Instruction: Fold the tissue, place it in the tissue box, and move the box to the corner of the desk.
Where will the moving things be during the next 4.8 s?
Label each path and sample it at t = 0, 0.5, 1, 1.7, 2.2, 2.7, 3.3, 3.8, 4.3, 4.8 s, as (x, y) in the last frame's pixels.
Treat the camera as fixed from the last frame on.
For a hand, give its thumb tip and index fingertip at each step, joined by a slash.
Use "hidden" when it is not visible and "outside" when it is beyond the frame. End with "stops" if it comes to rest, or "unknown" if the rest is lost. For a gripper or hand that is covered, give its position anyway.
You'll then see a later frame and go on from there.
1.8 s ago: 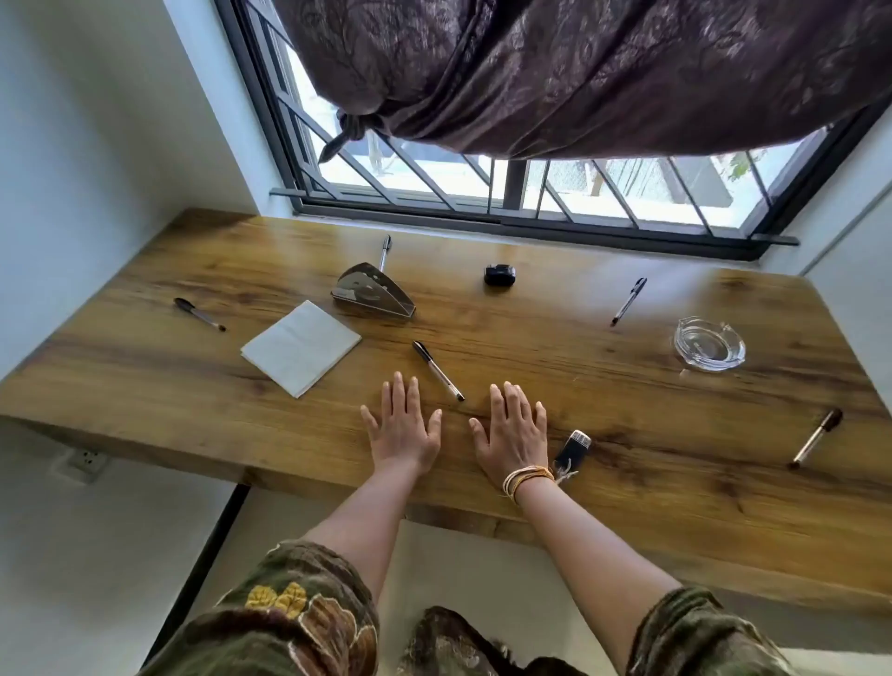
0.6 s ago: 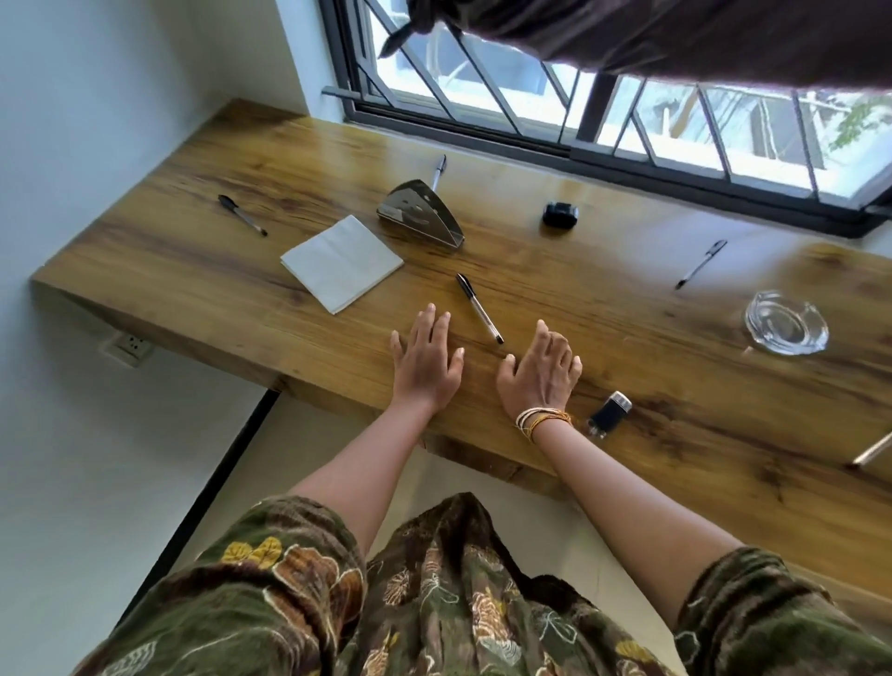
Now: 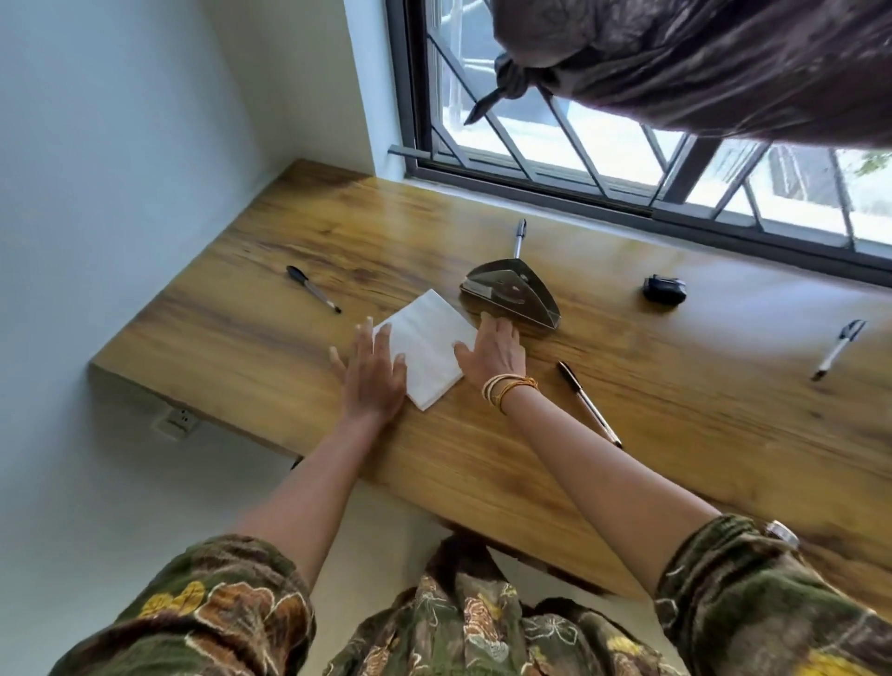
white paper tissue: (426, 346) (421, 351) (421, 349) (404, 366) (406, 360) (440, 322) (506, 254) (519, 261) (519, 274) (521, 282)
left hand: (397, 355)/(382, 328) (392, 354)/(373, 328) (394, 356)/(371, 331) (371, 351)/(376, 329) (364, 350)/(373, 324) (426, 333)/(414, 289) (483, 255)/(478, 244) (491, 263)/(491, 253) (480, 275)/(483, 261) (484, 291)/(486, 273)
right hand: (457, 343)/(483, 315) (435, 343)/(465, 327) (440, 347)/(443, 307) (432, 354)/(427, 345) (417, 363)/(425, 363) (469, 333)/(463, 337) (535, 246)/(539, 257) (546, 277)/(553, 266) (546, 297)/(553, 282) (537, 325)/(555, 296)

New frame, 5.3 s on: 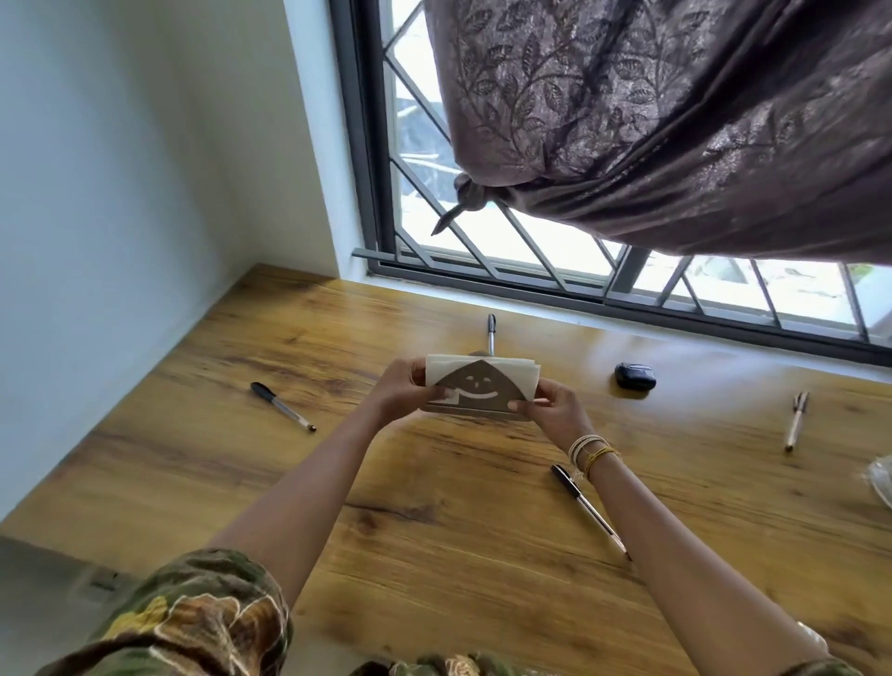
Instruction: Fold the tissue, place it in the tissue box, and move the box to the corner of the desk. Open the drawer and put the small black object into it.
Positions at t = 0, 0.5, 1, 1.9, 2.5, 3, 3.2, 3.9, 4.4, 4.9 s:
white paper tissue: (482, 375) (386, 389) (239, 324) (219, 290) (218, 297) stops
metal smiley-face tissue holder: (478, 387) (391, 401) (248, 335) (224, 299) (224, 308) stops
left hand: (448, 399)/(445, 372) (366, 421)/(356, 406) (221, 353)/(210, 349) (209, 311)/(195, 321) (217, 332)/(181, 309) (276, 399)/(245, 361) (323, 465)/(300, 422) (438, 653)/(422, 580) outside/(561, 660) outside/(672, 672)
right hand: (507, 408)/(512, 389) (433, 398)/(447, 379) (307, 351)/(312, 346) (289, 362)/(292, 355) (295, 375)/(308, 366) (349, 433)/(355, 415) (384, 492)/(391, 472) (506, 675)/(508, 608) outside outside

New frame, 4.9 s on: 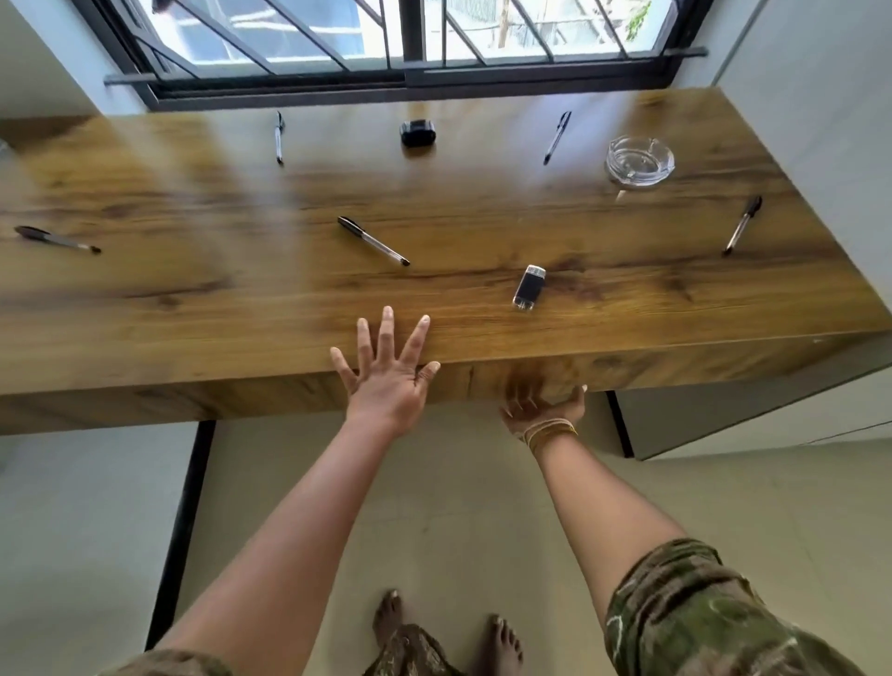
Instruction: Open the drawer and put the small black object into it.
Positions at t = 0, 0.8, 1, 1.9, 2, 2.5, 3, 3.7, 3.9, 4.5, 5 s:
wooden drawer: (641, 368) (619, 402) (627, 437) (649, 521) (654, 538) (665, 542) (639, 528) stops
small black and silver charger plug: (530, 287) (530, 287) (530, 287) (530, 287) (530, 287) (530, 287) (530, 287) (530, 287) (530, 287) (492, 359) (457, 425)
left hand: (435, 361)/(426, 316) (414, 423)/(398, 361) (398, 486)/(358, 432) outside/(384, 659) outside outside outside/(354, 645) (366, 362)/(349, 319) (397, 353)/(375, 304) (406, 358)/(380, 300) (408, 406)/(382, 333)
right hand: (580, 379)/(528, 384) (602, 459)/(543, 450) (609, 503)/(555, 493) outside outside outside outside (409, 366)/(440, 327) (463, 315)/(494, 284) (506, 309)/(501, 283) (455, 431)/(455, 399)

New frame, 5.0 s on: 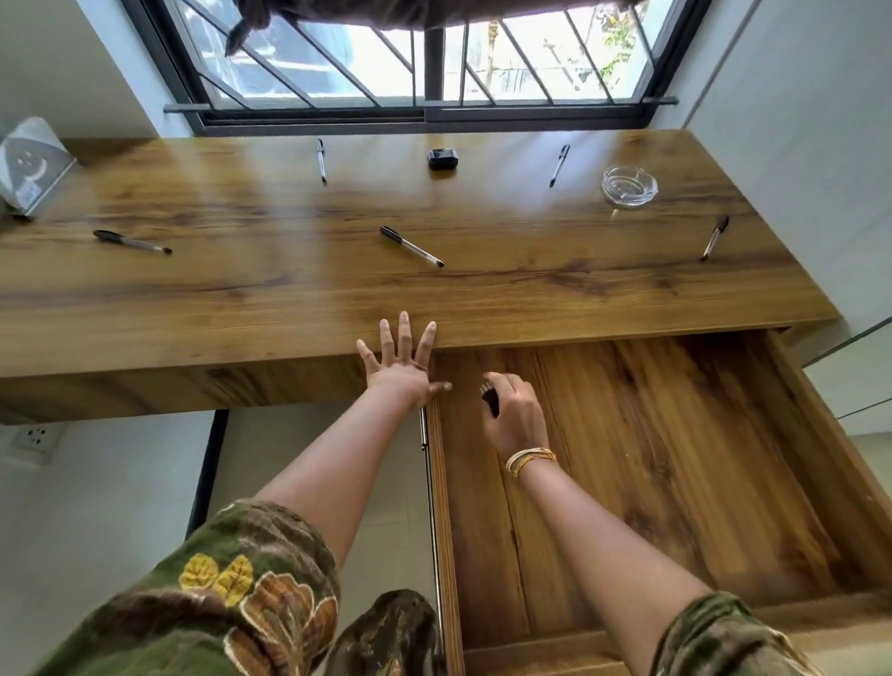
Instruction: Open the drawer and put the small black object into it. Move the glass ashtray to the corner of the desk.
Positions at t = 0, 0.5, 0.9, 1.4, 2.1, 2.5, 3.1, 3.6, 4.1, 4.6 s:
small black and silver charger plug: (491, 399) (469, 392) (470, 396) (470, 396) (470, 396) (470, 396) (470, 396) hidden hidden hidden
left hand: (450, 381)/(426, 321) (451, 383)/(427, 321) (448, 383)/(427, 321) (425, 405)/(405, 352) (274, 363)/(255, 324) (218, 313)/(212, 291) (345, 213)/(339, 199) (459, 206)/(447, 179) (468, 214)/(453, 175) (468, 215)/(452, 177)
right hand: (489, 404)/(488, 377) (460, 397)/(480, 379) (487, 384)/(501, 393) (482, 419)/(480, 426) (338, 345)/(330, 351) (280, 294)/(274, 301) (421, 187)/(420, 188) (558, 171)/(588, 183) (609, 164)/(629, 186) (626, 199)/(602, 200)

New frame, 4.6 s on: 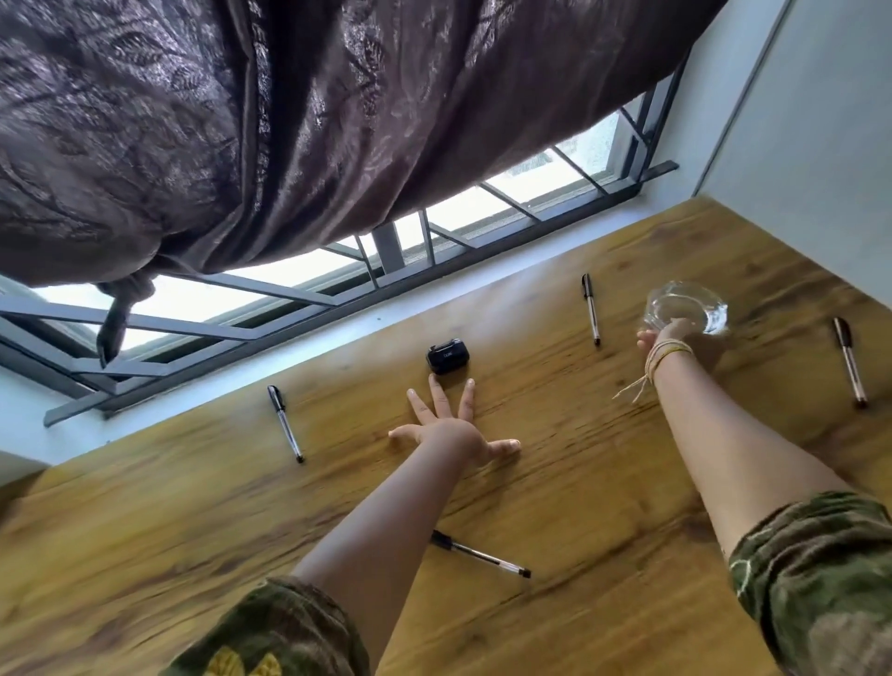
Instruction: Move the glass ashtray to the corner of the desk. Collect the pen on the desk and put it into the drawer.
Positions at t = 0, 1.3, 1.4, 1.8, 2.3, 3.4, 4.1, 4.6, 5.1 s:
clear glass ashtray: (686, 311) outside outside outside outside outside stops
clear pen with black cap: outside outside outside outside outside outside (136, 597) (181, 532) (170, 543)
clear pen with black cap: (286, 424) (286, 424) (286, 424) (286, 424) (286, 424) (286, 424) (286, 424) (278, 417) (180, 533)
left hand: (519, 447)/(467, 382) outside outside outside outside outside (126, 578)/(128, 583) (180, 518)/(173, 521) (170, 533)/(168, 529)
right hand: (695, 329)/(657, 331) outside outside outside outside/(24, 529) outside (167, 562)/(170, 557) (280, 437)/(296, 431) (182, 560)/(197, 550)

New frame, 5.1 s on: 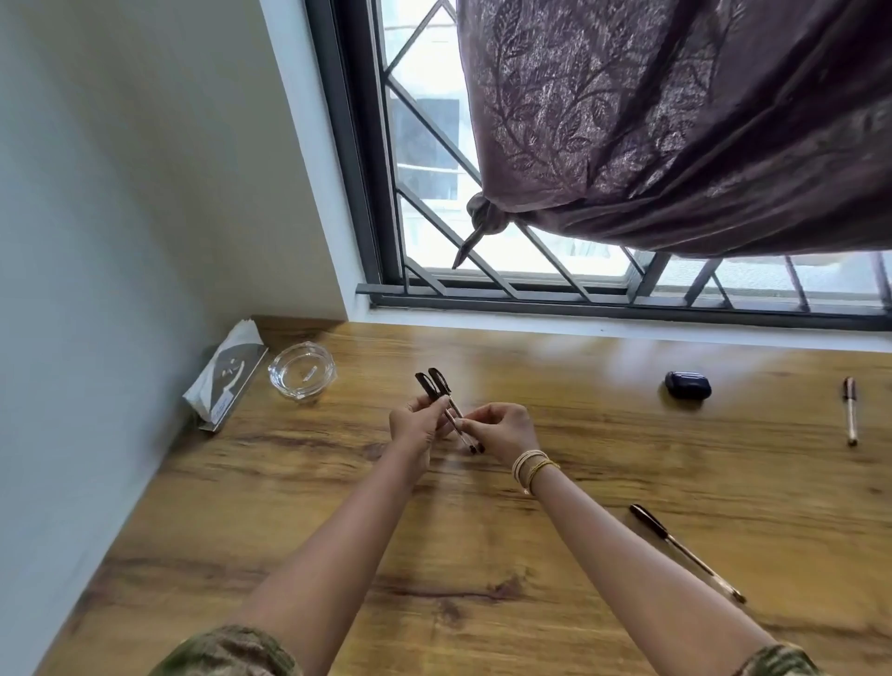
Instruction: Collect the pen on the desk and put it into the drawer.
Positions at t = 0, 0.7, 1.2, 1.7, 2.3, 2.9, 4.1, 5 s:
clear pen with black cap: (446, 411) (498, 487) (533, 513) (562, 515) (561, 453) (602, 425) (606, 442) (631, 488)
clear pen with black cap: (454, 408) (502, 496) (547, 530) (589, 540) (583, 466) (632, 424) (635, 447) (662, 502)
clear pen with black cap: (687, 553) (687, 553) (670, 539) (600, 541) (593, 467) (638, 423) (643, 445) (668, 502)
clear pen with black cap: (850, 411) (850, 411) (850, 411) (850, 411) (850, 411) (850, 411) (650, 434) (675, 496)
left hand: (448, 404)/(445, 401) (505, 490)/(498, 484) (554, 528)/(539, 515) (598, 537)/(593, 527) (590, 459)/(588, 459) (642, 414)/(626, 410) (646, 441)/(641, 439) (680, 497)/(679, 498)
right hand: (453, 427)/(464, 426) (543, 503)/(541, 500) (676, 569)/(688, 558) (606, 544)/(606, 537) (588, 470)/(596, 467) (757, 420)/(749, 417) (661, 465)/(662, 455) (707, 531)/(692, 504)

